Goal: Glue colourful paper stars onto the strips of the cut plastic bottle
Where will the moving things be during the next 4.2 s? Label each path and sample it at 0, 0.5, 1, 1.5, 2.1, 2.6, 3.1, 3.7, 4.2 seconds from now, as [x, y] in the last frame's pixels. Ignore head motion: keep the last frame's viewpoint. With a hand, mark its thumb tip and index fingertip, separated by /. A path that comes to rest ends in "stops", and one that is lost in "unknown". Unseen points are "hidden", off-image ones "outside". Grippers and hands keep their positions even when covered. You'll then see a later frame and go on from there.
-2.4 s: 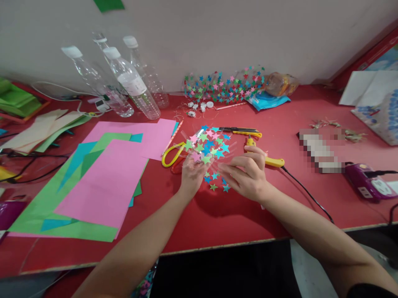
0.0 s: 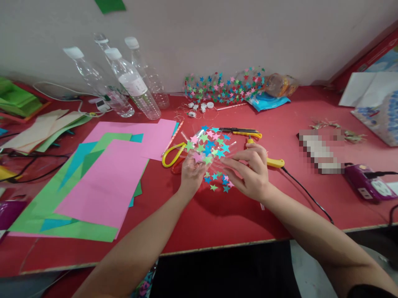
right hand: [226, 167]/[220, 161] [226, 168]/[223, 171] [226, 170]/[222, 172] [226, 168]/[224, 164] [234, 164]/[233, 165] [226, 171]/[224, 172] [228, 168]/[224, 172] [220, 171]/[219, 170] [220, 171]/[217, 170]

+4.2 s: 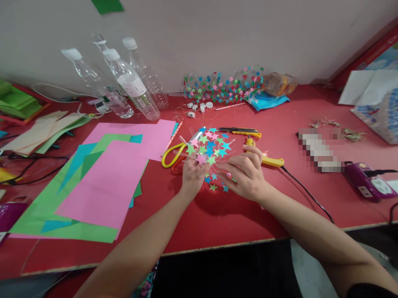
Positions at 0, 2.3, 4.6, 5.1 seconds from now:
cut plastic bottle with paper stars on its strips: [206, 151] [199, 147] [203, 149] [209, 152]
left hand: [212, 162]/[204, 159] [207, 156]/[195, 157] [209, 158]/[200, 156] [211, 161]/[203, 156]
right hand: [219, 171]/[217, 170] [219, 172]/[222, 174] [227, 168]/[222, 162] [227, 166]/[226, 168]

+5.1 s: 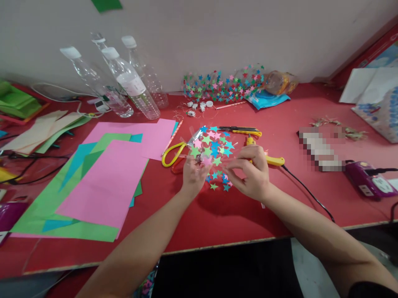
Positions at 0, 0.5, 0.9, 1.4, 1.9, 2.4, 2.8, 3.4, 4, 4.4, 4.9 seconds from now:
cut plastic bottle with paper stars on its strips: [209, 151] [206, 147] [203, 145] [209, 146] [206, 145] [201, 144] stops
right hand: [227, 165]/[227, 167] [233, 163]/[231, 155] [233, 162]/[227, 160] [229, 164]/[227, 159] [228, 169]/[223, 169] [226, 163]/[228, 158] [229, 161]/[227, 151] [225, 166]/[220, 163] [222, 164]/[225, 168] stops

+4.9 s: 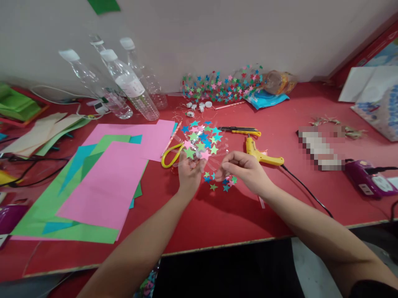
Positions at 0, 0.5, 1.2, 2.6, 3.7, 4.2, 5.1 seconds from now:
right hand: [221, 164]/[225, 168] [222, 165]/[229, 162] [228, 166]/[222, 165] [226, 167]/[220, 158] [227, 169]/[223, 167] [229, 166]/[223, 156] [227, 168]/[221, 162]

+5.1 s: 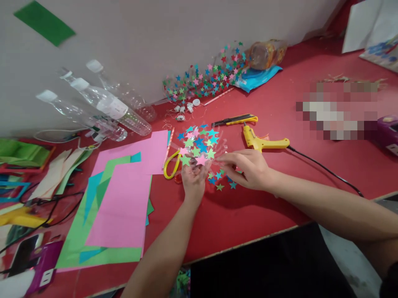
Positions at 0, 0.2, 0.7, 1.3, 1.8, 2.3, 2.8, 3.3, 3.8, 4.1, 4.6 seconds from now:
left hand: [209, 161]/[200, 163] [211, 160]/[202, 164] [212, 160]/[197, 161] [205, 158]/[191, 159] [205, 158]/[190, 158] [207, 159]/[191, 159] [207, 159]/[192, 157] [207, 159]/[192, 154] [208, 159]/[194, 159] [209, 158]/[194, 158] [211, 161]/[196, 160]
right hand: [225, 167]/[216, 163] [230, 162]/[222, 156] [222, 173]/[215, 169] [215, 172]/[213, 176] [215, 174]/[217, 177] [216, 175]/[215, 168] [218, 175]/[216, 169] [220, 172]/[213, 167] [222, 170]/[215, 163] [228, 170]/[223, 171] [222, 174]/[213, 168]

